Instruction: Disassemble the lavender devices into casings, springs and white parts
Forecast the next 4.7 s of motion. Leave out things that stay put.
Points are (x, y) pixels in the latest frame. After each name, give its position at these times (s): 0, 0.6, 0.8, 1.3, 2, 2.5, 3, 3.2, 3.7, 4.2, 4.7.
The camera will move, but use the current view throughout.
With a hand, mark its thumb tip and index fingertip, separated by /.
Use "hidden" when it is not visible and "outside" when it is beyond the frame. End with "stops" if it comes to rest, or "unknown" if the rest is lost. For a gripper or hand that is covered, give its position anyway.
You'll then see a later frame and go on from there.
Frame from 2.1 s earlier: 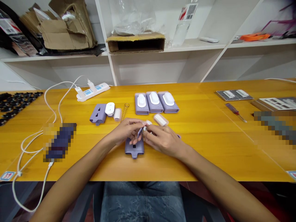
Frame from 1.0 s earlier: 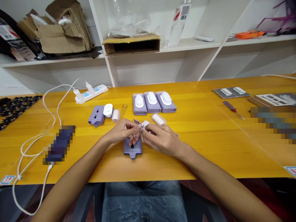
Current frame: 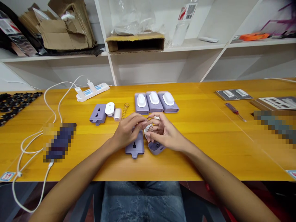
lavender oval inner cup: (156, 146) (152, 133) (150, 128) (157, 118) (158, 119) (155, 122) (154, 123) (153, 124) (153, 125) (154, 124) (165, 114)
metal coil spring: (147, 124) (134, 115) (130, 113) (131, 114) (139, 121) (138, 123) (140, 126) (139, 126) (138, 126) (137, 125) (123, 114)
left hand: (144, 124)/(148, 121) (131, 112)/(133, 113) (128, 109)/(128, 110) (137, 114)/(134, 115) (148, 129)/(153, 121) (149, 129)/(151, 125) (151, 130)/(152, 129) (150, 129)/(152, 127) (150, 127)/(152, 127) (150, 126)/(151, 126) (137, 112)/(137, 113)
right hand: (146, 133)/(149, 120) (148, 138)/(149, 121) (149, 135)/(150, 118) (156, 115)/(157, 108) (157, 117)/(156, 108) (153, 123)/(151, 113) (152, 124)/(150, 115) (151, 125)/(149, 115) (153, 121)/(149, 115) (154, 119)/(150, 114) (164, 107)/(162, 108)

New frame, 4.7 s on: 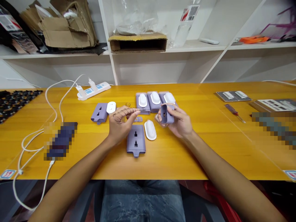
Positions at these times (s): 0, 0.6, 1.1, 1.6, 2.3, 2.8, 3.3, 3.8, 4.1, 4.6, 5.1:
metal coil spring: (126, 113) (131, 113) (131, 112) (147, 114) (156, 118) (155, 121) (156, 122) (156, 123) (155, 123) (154, 121) (153, 120)
left hand: (139, 111)/(139, 112) (139, 113)/(142, 113) (139, 114)/(142, 112) (144, 120)/(148, 117) (150, 127)/(148, 125) (152, 130)/(152, 123) (155, 135)/(157, 123) (158, 139)/(158, 124) (158, 141)/(157, 124) (155, 135)/(156, 119) (154, 133)/(157, 118)
right hand: (166, 107)/(163, 107) (160, 114)/(161, 106) (168, 115)/(170, 107) (162, 109)/(161, 104) (169, 104)/(170, 106) (166, 105)/(165, 107) (164, 106)/(163, 108) (162, 108)/(162, 107) (162, 108)/(162, 108) (158, 112)/(160, 107) (153, 122)/(155, 107)

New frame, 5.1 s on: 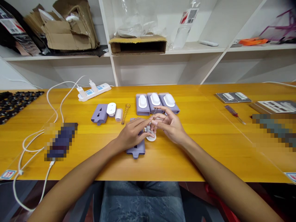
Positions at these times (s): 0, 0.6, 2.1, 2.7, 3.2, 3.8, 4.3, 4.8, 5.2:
lavender casing with keyhole slots: (136, 147) (136, 147) (136, 147) (136, 147) (136, 147) (137, 143) (137, 142) (136, 140) (133, 133)
metal coil spring: (152, 121) (149, 118) (128, 104) (130, 107) (128, 110) stops
left hand: (154, 135)/(157, 119) (149, 128)/(152, 115) (127, 113)/(130, 106) (132, 117)/(133, 115) (134, 114)/(134, 114) (148, 137)/(147, 132) (143, 123)/(137, 127) (137, 112)/(136, 123) (138, 109)/(135, 122)
right hand: (153, 123)/(155, 109) (156, 116)/(158, 103) (157, 115)/(158, 108) (157, 115)/(157, 109) (156, 115)/(157, 112) (150, 131)/(146, 130) (150, 128)/(152, 132) (151, 126)/(151, 128) (148, 132)/(146, 127)

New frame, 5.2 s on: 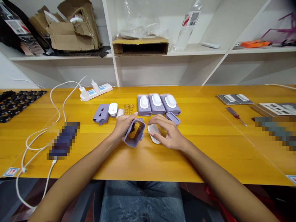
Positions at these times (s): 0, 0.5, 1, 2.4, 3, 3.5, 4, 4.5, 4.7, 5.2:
lavender casing with keyhole slots: (135, 133) (141, 141) (138, 145) (136, 149) (133, 149) stops
lavender oval inner cup: (173, 118) hidden hidden hidden (170, 115) (153, 118) (127, 104) (131, 108) (132, 111) (141, 118)
left hand: (140, 109)/(137, 122) (140, 116)/(138, 125) (143, 120)/(138, 128) (148, 138)/(136, 136) (142, 122)/(132, 125) (153, 125)/(156, 109) (131, 108)/(126, 101) (135, 113)/(130, 105) (135, 115)/(133, 107) (140, 123)/(141, 114)
right hand: (149, 132)/(148, 127) (165, 120)/(153, 117) (160, 116)/(156, 117) (158, 119)/(158, 115) (168, 118)/(165, 113) (154, 111)/(153, 110) (142, 122)/(139, 122) (148, 126)/(144, 124) (147, 122)/(147, 119) (144, 119)/(148, 117)

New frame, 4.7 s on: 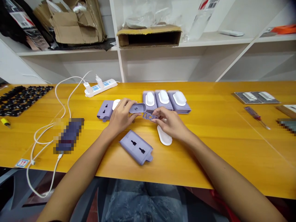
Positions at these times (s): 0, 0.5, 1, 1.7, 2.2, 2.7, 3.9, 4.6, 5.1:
lavender oval inner cup: (137, 109) (146, 116) (146, 116) (147, 125) (147, 125) (149, 126) (148, 129) (145, 126) (144, 127)
small flat lavender plate: (148, 116) (147, 117) (146, 117) (147, 125) (148, 125) hidden hidden hidden hidden
white oval lid: (165, 136) (165, 136) (165, 136) (163, 135) (162, 126) (164, 117) (149, 124) (146, 120) (146, 122)
left hand: (139, 113)/(137, 104) (145, 121)/(146, 112) (147, 122)/(148, 112) (147, 129)/(150, 122) (147, 131)/(151, 121) (159, 136)/(159, 112) (145, 130)/(152, 120) (143, 122)/(147, 117) (142, 123)/(148, 119)
right hand: (152, 120)/(152, 117) (149, 117)/(154, 115) (161, 107)/(159, 110) (159, 128)/(161, 123) (161, 130)/(160, 123) (156, 111)/(162, 109) (158, 108)/(159, 111) (147, 130)/(149, 114) (148, 129)/(149, 116)

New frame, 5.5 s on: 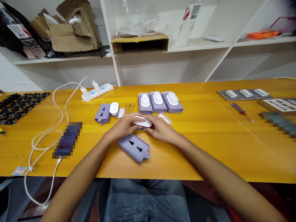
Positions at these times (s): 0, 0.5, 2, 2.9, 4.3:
lavender casing with keyhole slots: (134, 147) (134, 147) (136, 149) (111, 130) (100, 125)
lavender oval inner cup: (142, 128) (142, 128) hidden (139, 125) (132, 128)
white oval lid: (142, 121) (142, 122) (139, 119) (140, 119) (132, 123)
left hand: (141, 126)/(149, 121) (142, 128)/(148, 121) (143, 151)/(150, 138) (111, 138)/(115, 132) (126, 127)/(133, 123)
right hand: (145, 128)/(139, 119) (144, 127)/(140, 119) (146, 127)/(139, 117) (145, 126)/(140, 118) (151, 120)/(148, 117)

